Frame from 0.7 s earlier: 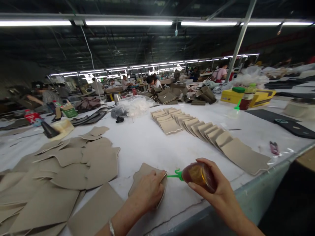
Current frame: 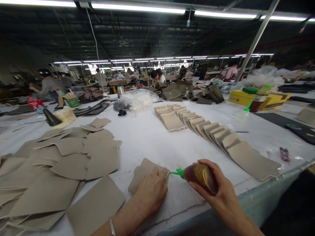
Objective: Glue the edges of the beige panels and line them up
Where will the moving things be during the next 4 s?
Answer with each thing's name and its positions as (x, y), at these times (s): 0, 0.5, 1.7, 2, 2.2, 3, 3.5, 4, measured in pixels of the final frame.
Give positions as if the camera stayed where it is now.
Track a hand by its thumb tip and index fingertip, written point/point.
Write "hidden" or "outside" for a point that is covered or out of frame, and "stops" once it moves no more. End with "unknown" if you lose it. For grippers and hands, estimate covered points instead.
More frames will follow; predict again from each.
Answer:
glue squeeze bottle with green nozzle: (199, 176) (202, 180) (202, 197) (204, 191) (202, 197) (204, 190) (203, 176) (200, 175)
right hand: (192, 179)/(199, 162) (195, 182)/(202, 166) (199, 202)/(201, 181) (200, 195)/(204, 176) (201, 200)/(202, 178) (202, 191)/(204, 171) (199, 179)/(203, 163) (199, 177)/(203, 164)

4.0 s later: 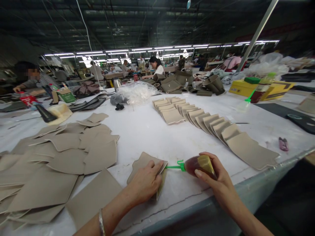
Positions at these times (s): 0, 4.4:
beige panel: (147, 174) (176, 119)
beige panel: (94, 197) (140, 175)
left hand: (160, 173)/(165, 163) (149, 172)/(157, 165)
right hand: (198, 169)/(202, 156) (202, 162)/(205, 149)

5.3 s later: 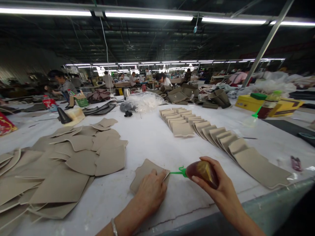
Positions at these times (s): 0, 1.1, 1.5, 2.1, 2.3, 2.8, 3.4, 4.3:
glue squeeze bottle with green nozzle: (201, 174) (201, 186) (199, 202) (201, 191) (202, 188) (198, 200) (202, 186) (203, 181)
right hand: (194, 175)/(200, 161) (197, 191)/(200, 174) (198, 200)/(200, 181) (199, 190)/(203, 175) (199, 190)/(203, 175) (197, 196)/(200, 180) (199, 187)/(203, 174) (200, 184)/(204, 170)

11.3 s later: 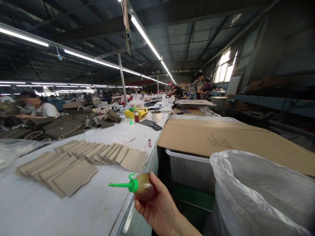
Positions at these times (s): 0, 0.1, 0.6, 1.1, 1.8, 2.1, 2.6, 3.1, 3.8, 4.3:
glue squeeze bottle with green nozzle: (145, 186) (144, 187) (143, 186) (107, 206) outside outside outside outside outside outside
right hand: (150, 173)/(138, 180) (149, 173)/(137, 180) (146, 172)/(137, 179) (111, 192)/(110, 187) outside outside outside outside outside outside

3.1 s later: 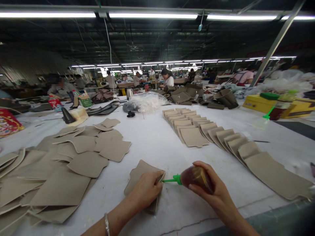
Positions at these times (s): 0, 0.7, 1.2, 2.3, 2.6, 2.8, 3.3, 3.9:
glue squeeze bottle with green nozzle: (196, 178) (195, 198) (195, 189) (192, 203) (192, 197) (194, 185) (196, 186) (224, 182)
beige panel: (144, 184) (144, 184) (144, 185) (143, 185) (143, 185) (143, 184) (144, 183) (129, 170)
left hand: (159, 184)/(168, 181) (156, 183)/(166, 173) (155, 183)/(165, 173) (154, 183)/(164, 173) (154, 183)/(164, 173) (154, 183)/(165, 173) (155, 183)/(164, 174) (135, 166)/(126, 158)
right hand: (193, 181)/(195, 165) (193, 198)/(193, 178) (194, 190)/(196, 174) (191, 204)/(193, 182) (190, 199)/(193, 178) (191, 187)/(194, 171) (198, 181)/(195, 170) (225, 177)/(219, 171)

